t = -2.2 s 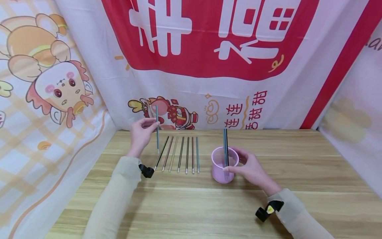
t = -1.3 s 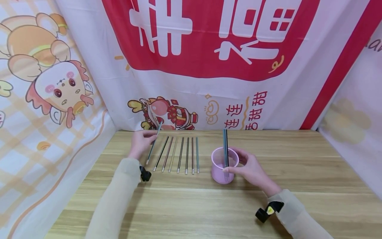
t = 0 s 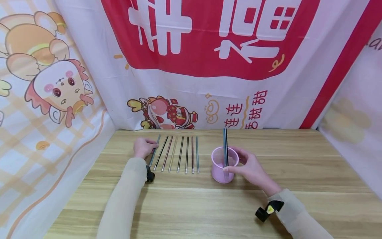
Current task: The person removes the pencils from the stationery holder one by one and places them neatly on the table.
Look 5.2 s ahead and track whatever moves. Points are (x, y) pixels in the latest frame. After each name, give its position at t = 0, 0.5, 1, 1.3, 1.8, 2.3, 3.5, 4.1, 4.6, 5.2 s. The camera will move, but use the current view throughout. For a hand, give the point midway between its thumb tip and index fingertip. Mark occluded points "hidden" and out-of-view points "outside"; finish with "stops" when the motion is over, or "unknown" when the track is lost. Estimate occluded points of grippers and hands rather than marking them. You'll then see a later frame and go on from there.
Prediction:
blue pencil: (224, 151) (224, 151) (224, 151) (224, 151) (224, 151) (224, 151) (224, 149) (221, 140) (216, 133) (202, 128)
left hand: (154, 144) (155, 144) (156, 130) (172, 125) (203, 136) (219, 143) (221, 143) (218, 134) (213, 126) (198, 121)

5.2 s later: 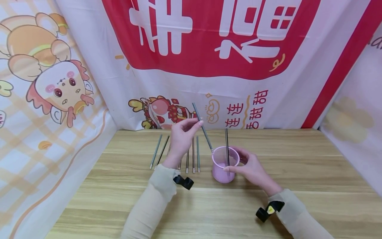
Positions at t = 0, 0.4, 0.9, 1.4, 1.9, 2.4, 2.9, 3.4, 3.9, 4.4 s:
blue pencil: (203, 128) (190, 129) (181, 136) (170, 140) (157, 145) (149, 141) (145, 136) (147, 148) (148, 151) (149, 151)
left hand: (199, 121) (186, 121) (178, 130) (166, 133) (153, 136) (147, 131) (145, 126) (148, 138) (149, 144) (149, 144)

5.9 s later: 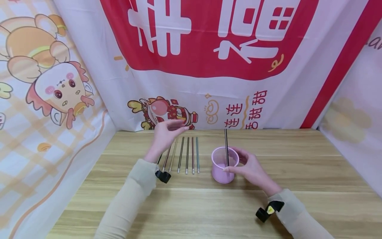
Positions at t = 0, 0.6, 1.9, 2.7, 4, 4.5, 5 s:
black pencil: (227, 151) (227, 151) (227, 151) (226, 149) (218, 134) (204, 130) (188, 127)
left hand: (183, 124) (206, 136) (225, 144) (223, 143) (214, 127) (200, 121) (184, 119)

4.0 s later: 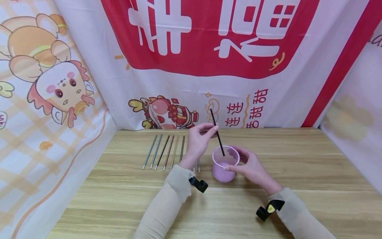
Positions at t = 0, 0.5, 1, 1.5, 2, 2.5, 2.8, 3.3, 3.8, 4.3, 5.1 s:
black pencil: (218, 133) (204, 129) (188, 126) (171, 128) (158, 131) (149, 136) (144, 135) (141, 139) (141, 147) (143, 151) (144, 151)
left hand: (214, 126) (200, 120) (184, 118) (168, 120) (156, 122) (147, 125) (144, 125) (142, 130) (142, 140) (143, 144) (145, 143)

